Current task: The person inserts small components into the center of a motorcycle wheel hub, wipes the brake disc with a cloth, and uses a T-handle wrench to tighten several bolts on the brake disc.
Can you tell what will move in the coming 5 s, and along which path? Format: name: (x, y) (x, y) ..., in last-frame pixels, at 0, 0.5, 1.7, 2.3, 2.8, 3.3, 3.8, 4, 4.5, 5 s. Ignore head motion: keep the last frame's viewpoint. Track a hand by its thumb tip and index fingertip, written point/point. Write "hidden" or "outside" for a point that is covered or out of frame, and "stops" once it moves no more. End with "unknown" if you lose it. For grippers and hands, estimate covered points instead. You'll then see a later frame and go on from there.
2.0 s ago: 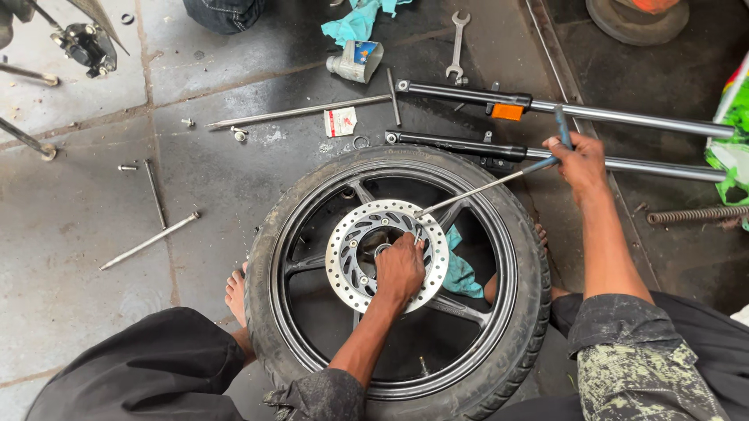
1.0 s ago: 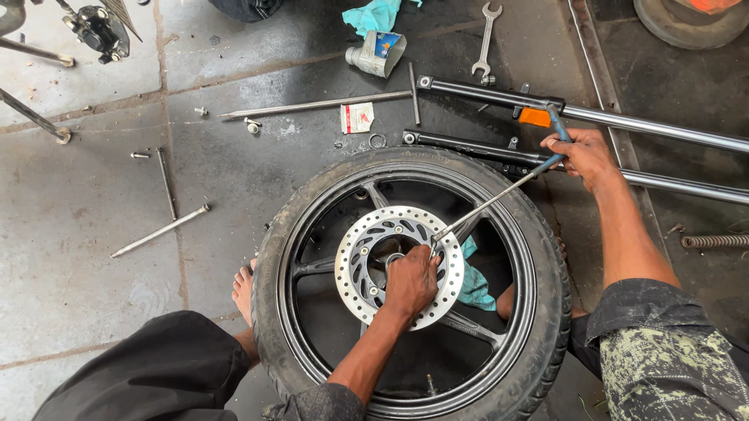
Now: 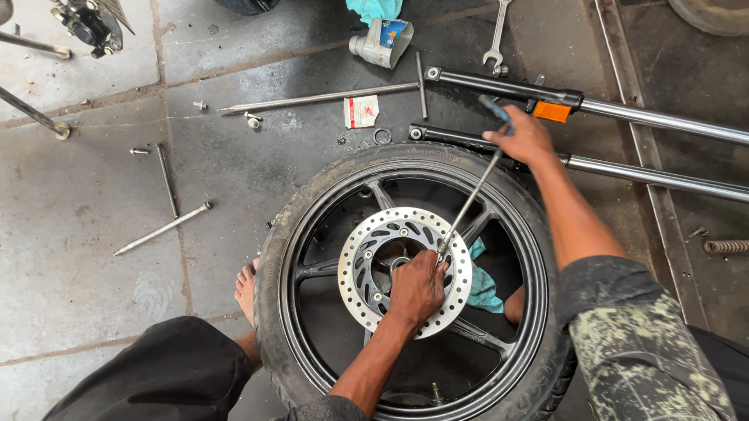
blue T-handle socket wrench: (480, 186) (486, 193) (521, 209) (520, 205) (518, 214) (533, 226) (544, 237) (544, 234) (555, 254) (565, 272)
left hand: (445, 264)/(435, 267) (441, 266)/(432, 270) (435, 272)/(428, 263) (559, 376)/(513, 297) (571, 377)/(514, 291) (569, 388)/(517, 294) (562, 380)/(512, 283) stops
right hand: (487, 139)/(501, 121) (506, 154)/(514, 133) (564, 182)/(585, 164) (552, 176)/(569, 159) (562, 185)/(583, 170) (581, 203)/(607, 191) (597, 219)/(630, 211) (594, 216)/(624, 206) (616, 246)/(652, 243) (624, 270)/(667, 271)

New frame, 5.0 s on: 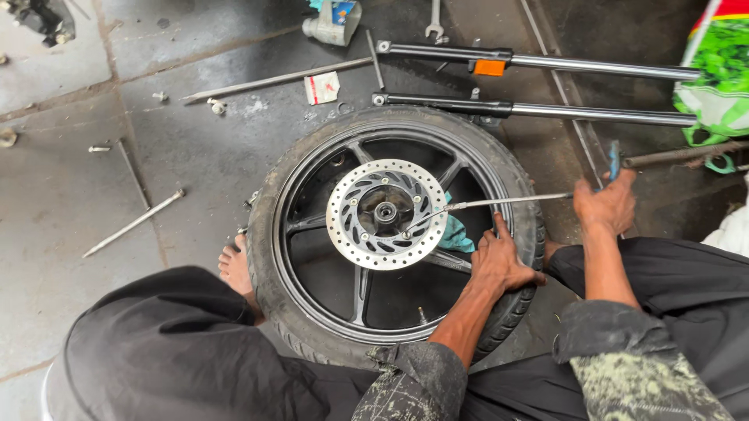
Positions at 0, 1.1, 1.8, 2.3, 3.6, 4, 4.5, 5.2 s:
blue T-handle socket wrench: (532, 198) (518, 164) (498, 153) (507, 150) (501, 146) (509, 169) (503, 175) (508, 199)
metal Allen key: (425, 219) hidden (405, 163) (411, 165) (410, 164) (410, 167) (398, 174) (402, 176)
left hand: (545, 284)/(489, 215) (443, 187)/(436, 195) (403, 156)/(410, 155) (410, 162)/(418, 159) (397, 167)/(395, 170) (395, 169)/(393, 170) (544, 280)/(490, 224) (542, 284)/(487, 218)
right hand: (580, 184)/(613, 177) (565, 139)/(579, 129) (554, 138)/(567, 130) (565, 129)/(576, 120) (547, 119)/(557, 123) (571, 145)/(569, 156) (562, 161)/(562, 173) (572, 201)/(574, 218)

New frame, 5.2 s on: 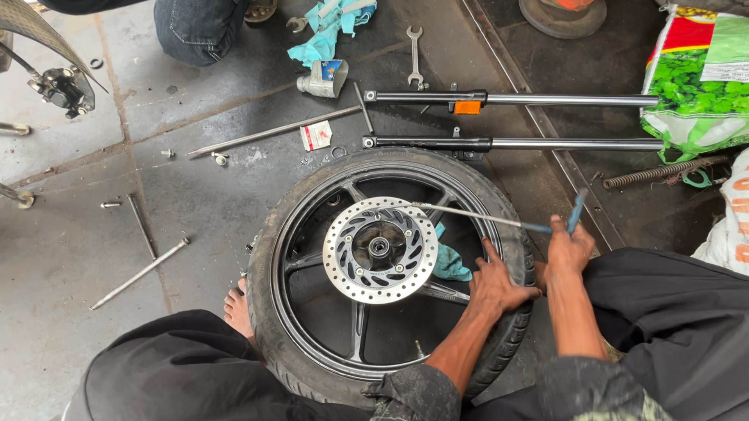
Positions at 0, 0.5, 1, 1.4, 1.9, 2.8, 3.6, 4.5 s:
blue T-handle socket wrench: (497, 220) (499, 238) (500, 208) (489, 182) (486, 201) (444, 177) (437, 176) (423, 158)
metal Allen key: (396, 207) (397, 211) (396, 206) (395, 202) (394, 211) (359, 211) stops
left hand: (538, 298)/(479, 239) (540, 294)/(478, 235) (408, 196)/(410, 177) (381, 205)/(383, 205) (385, 208)/(388, 207) (354, 212)/(358, 215) stops
right hand: (556, 216)/(560, 232) (560, 244)/(557, 248) (558, 199)/(558, 210) (545, 156)/(548, 167) (531, 184)/(532, 193) (485, 146)/(487, 152) (472, 137)/(474, 145) (452, 113)/(455, 116)

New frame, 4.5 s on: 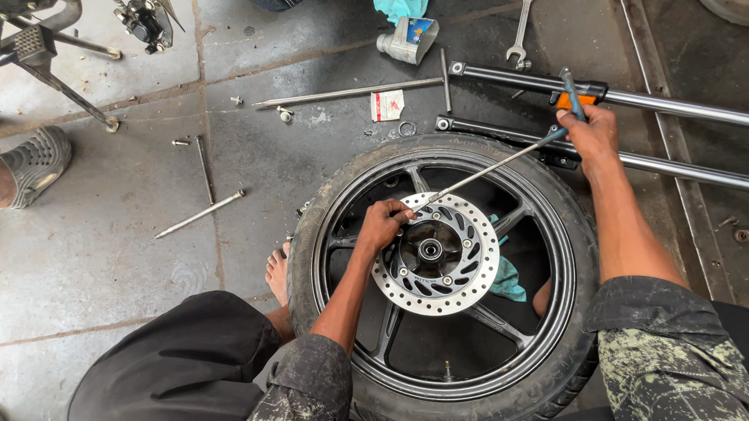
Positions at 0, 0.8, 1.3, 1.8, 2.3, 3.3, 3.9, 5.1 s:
blue T-handle socket wrench: (506, 160) (500, 158) (481, 146) (479, 147) (490, 162) (485, 160) (490, 159) (512, 172)
left hand: (412, 214)/(412, 214) (414, 215)/(410, 213) (411, 211)/(406, 212) (410, 212)/(404, 214) (408, 213)/(401, 216) (408, 216)/(404, 217) (528, 314)/(521, 314) (520, 315)/(514, 313)
right hand: (560, 114)/(562, 117) (545, 109)/(550, 116) (515, 96)/(526, 97) (507, 105)/(519, 97) (525, 130)/(538, 129) (522, 126)/(532, 122) (526, 131)/(541, 132) (562, 151)/(574, 159)

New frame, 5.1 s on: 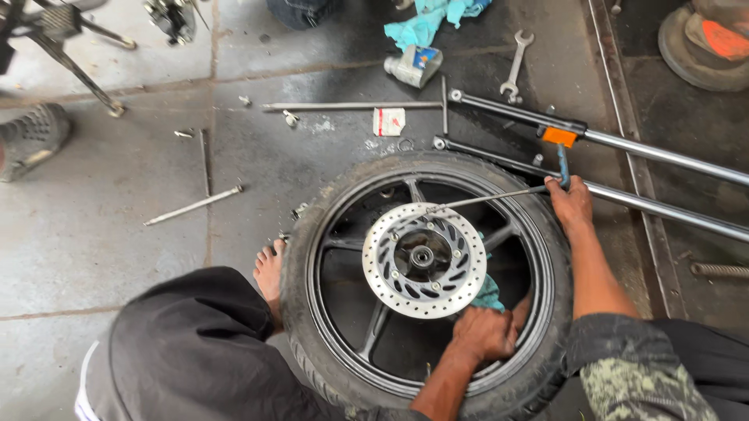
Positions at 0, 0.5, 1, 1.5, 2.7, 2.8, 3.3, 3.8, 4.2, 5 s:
blue T-handle socket wrench: (503, 195) (512, 209) (515, 214) (513, 216) (500, 205) (501, 206) (501, 194) (492, 197) (477, 204) (484, 204)
metal Allen key: (410, 219) (411, 222) (412, 223) (412, 225) (404, 225) (404, 227) (413, 224) (407, 217) (398, 247) (411, 250)
left hand: (512, 329)/(505, 327) (514, 328)/(505, 328) (512, 334)/(503, 332) (510, 335)/(503, 332) (501, 312)/(507, 297) (448, 241)/(445, 232) (408, 229)/(403, 225) (411, 217)/(402, 224) (399, 247)/(397, 247) (412, 249)/(405, 253)
right hand: (549, 178)/(559, 186) (561, 195)/(572, 204) (565, 206)/(577, 214) (565, 205)/(575, 214) (548, 190)/(560, 194) (549, 187)/(561, 194) (551, 166)/(560, 179) (544, 173)/(548, 181) (520, 168)/(527, 176) (530, 164)/(536, 170)

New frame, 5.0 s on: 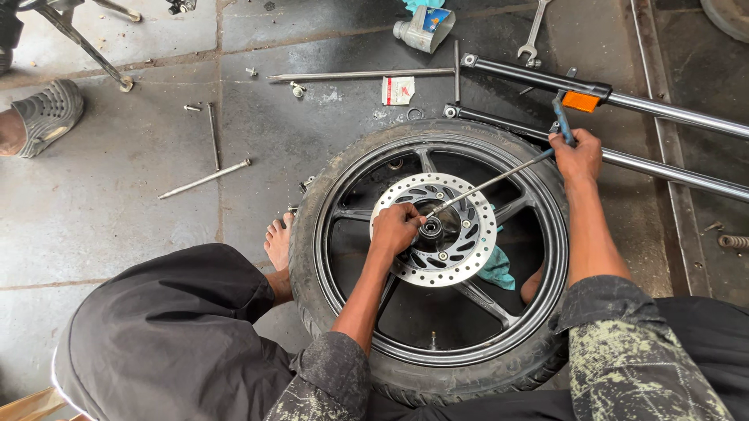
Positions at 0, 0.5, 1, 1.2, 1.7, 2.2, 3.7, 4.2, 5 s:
blue T-handle socket wrench: (501, 177) (483, 160) (488, 165) (508, 181) (532, 214) (517, 187) (580, 151) (551, 158) (539, 183)
metal Allen key: (424, 219) (420, 215) (421, 218) (424, 222) (431, 229) (432, 226) (426, 202) (408, 208) (410, 202)
left hand: (425, 217)/(418, 222) (420, 215)/(417, 219) (421, 217)/(421, 219) (426, 219)/(424, 221) (428, 227)/(427, 229) (428, 225)/(441, 218) (424, 209)/(434, 204) (407, 210)/(411, 206) (412, 202)/(408, 206)
right hand: (553, 135)/(559, 141) (520, 109)/(531, 114) (527, 116)/(539, 120) (558, 137)/(567, 143) (597, 192)/(602, 199) (567, 151)/(583, 151) (663, 161)/(657, 164) (620, 159)/(619, 162) (616, 159)/(608, 160)

